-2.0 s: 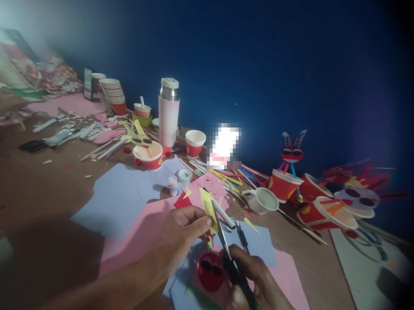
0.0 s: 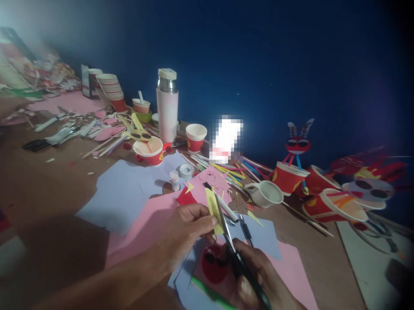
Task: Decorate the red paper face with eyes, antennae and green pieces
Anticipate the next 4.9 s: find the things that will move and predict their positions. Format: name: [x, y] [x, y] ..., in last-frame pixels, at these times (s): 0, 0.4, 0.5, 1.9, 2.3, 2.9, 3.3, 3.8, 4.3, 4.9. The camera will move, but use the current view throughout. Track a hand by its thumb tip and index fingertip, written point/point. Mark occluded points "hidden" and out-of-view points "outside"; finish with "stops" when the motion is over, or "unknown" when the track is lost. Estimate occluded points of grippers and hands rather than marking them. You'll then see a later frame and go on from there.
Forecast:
yellow paper strip: [213, 210] [213, 211] [213, 210] hidden [211, 215] [211, 217] [211, 218] [208, 222] [204, 227] [198, 233]
right hand: [239, 289]/[222, 264] [238, 291]/[222, 271] [238, 294]/[223, 272] [235, 289]/[220, 271] [230, 290]/[219, 273] [227, 292]/[222, 273] [226, 296]/[226, 279] [228, 295]/[223, 277] [230, 291]/[227, 282] [232, 292]/[229, 283]

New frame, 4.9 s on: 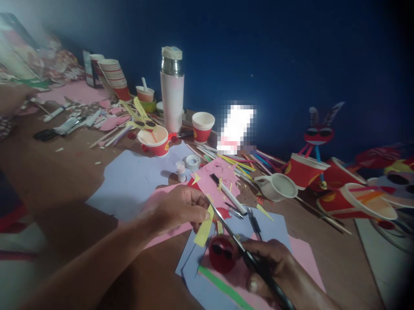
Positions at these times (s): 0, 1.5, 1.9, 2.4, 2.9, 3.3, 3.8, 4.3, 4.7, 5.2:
black-handled scissors: [246, 255] [284, 261] [283, 267] [281, 263] [282, 263] [283, 263] [259, 226] [254, 221] [277, 228] [276, 228]
yellow paper strip: [206, 226] [255, 258] [252, 260] [248, 262] [249, 259] [247, 262] [234, 218] [224, 201] [228, 202] [247, 238]
left hand: [207, 217]/[205, 220] [256, 243]/[252, 244] [252, 244]/[254, 245] [252, 245]/[252, 250] [247, 244]/[252, 254] [253, 245]/[252, 250] [235, 206]/[230, 216] [222, 190]/[220, 201] [225, 189]/[221, 198] [249, 225]/[241, 230]
right hand: [242, 286]/[238, 276] [295, 301]/[265, 263] outside/[264, 269] [297, 304]/[258, 252] [292, 299]/[258, 253] [287, 299]/[260, 253] [270, 238]/[255, 224] [270, 238]/[257, 223] [280, 242]/[264, 216] [263, 254]/[262, 224]

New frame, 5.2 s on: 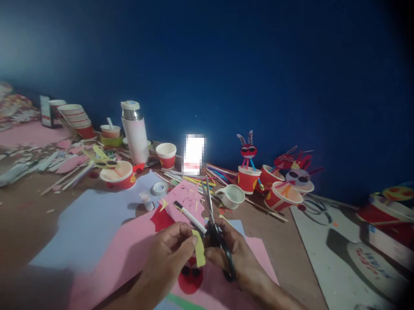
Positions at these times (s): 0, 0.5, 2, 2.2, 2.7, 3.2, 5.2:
black-handled scissors: [216, 232] [216, 234] [199, 254] [199, 253] [201, 253] [201, 252] hidden
yellow paper strip: [199, 248] [200, 245] [178, 214] [179, 214] [179, 214] [179, 215] [175, 210]
left hand: [199, 236]/[195, 243] [199, 236]/[196, 244] [182, 225]/[183, 228] [183, 227]/[184, 231] [184, 228]/[186, 230] [184, 226]/[186, 228] [180, 220]/[178, 228]
right hand: [203, 257]/[210, 233] [200, 256]/[211, 233] [197, 283]/[197, 259] [200, 280]/[197, 259] [197, 278]/[199, 258] [198, 276]/[200, 256] unknown

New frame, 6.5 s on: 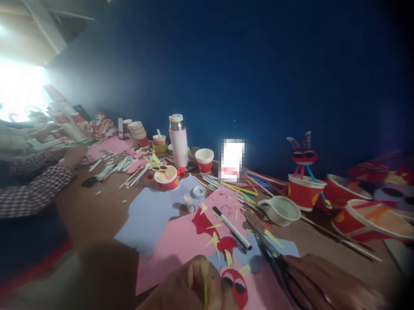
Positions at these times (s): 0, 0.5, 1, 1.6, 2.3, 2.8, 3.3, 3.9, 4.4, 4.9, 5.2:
yellow paper strip: [206, 280] [216, 249] [224, 252] [212, 261] [217, 260] [215, 253] [210, 242] stops
yellow paper strip: hidden [218, 248] [230, 252] [262, 283] hidden hidden hidden hidden hidden [271, 302] [271, 302]
red paper face with eyes: [234, 288] [234, 288] [234, 288] [234, 288] [234, 288] [234, 288] [234, 288] [234, 288] [231, 279] [244, 261] [246, 263]
left hand: [210, 301]/outside [223, 262]/[223, 275] [233, 265]/[234, 277] [210, 272]/[198, 284] [213, 277]/[215, 289] [209, 255]/[205, 264] [209, 246]/[213, 244] [216, 272]/[223, 276] [224, 267]/[217, 267] [237, 249]/[231, 252] [238, 251]/[233, 251]

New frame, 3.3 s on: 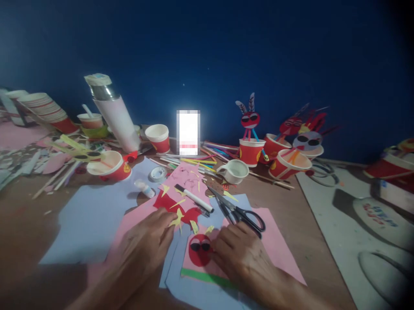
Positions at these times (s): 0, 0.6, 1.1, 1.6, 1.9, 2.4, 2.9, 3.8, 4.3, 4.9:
black-handled scissors: [235, 212] [235, 212] [235, 212] [235, 212] [235, 212] [235, 212] [235, 212] [230, 205] [237, 207] [250, 206]
red paper face with eyes: [201, 250] [201, 250] [197, 246] [208, 227] [209, 228] [209, 230] [209, 266] [183, 207] [176, 203] [182, 208]
left hand: [174, 226]/[180, 222] [184, 246]/[192, 247] [190, 240]/[183, 242] [200, 220]/[194, 225] [201, 221]/[198, 222] [200, 231]/[198, 228] [189, 266]/[191, 266] [180, 211]/[179, 214] [177, 211]/[173, 208] [176, 216]/[176, 214]
right hand: [213, 249]/[216, 255] [207, 258]/[215, 262] [209, 255]/[215, 261] [222, 222]/[221, 234] [220, 223]/[223, 235] [225, 236]/[216, 236] [234, 262]/[222, 267] [234, 206]/[234, 208] [243, 211]/[240, 214] [250, 207]/[251, 210]

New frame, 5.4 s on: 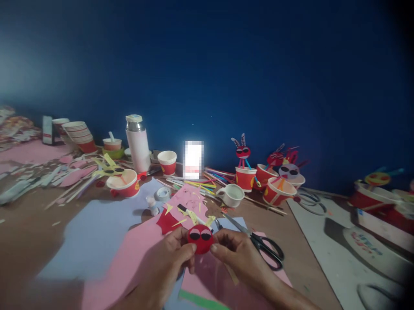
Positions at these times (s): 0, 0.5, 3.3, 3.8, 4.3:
red paper face with eyes: [200, 239] [207, 285] [213, 225] [209, 233] [204, 241]
small white glue bottle: [153, 206] [153, 206] [171, 192] [176, 191] [176, 191]
left hand: [198, 245]/[197, 243] [183, 278]/[191, 278] [176, 195]/[176, 188] unknown
right hand: [209, 243]/[210, 251] [229, 280]/[219, 275] [220, 223]/[226, 240] [215, 230]/[220, 247] [215, 233]/[222, 252]

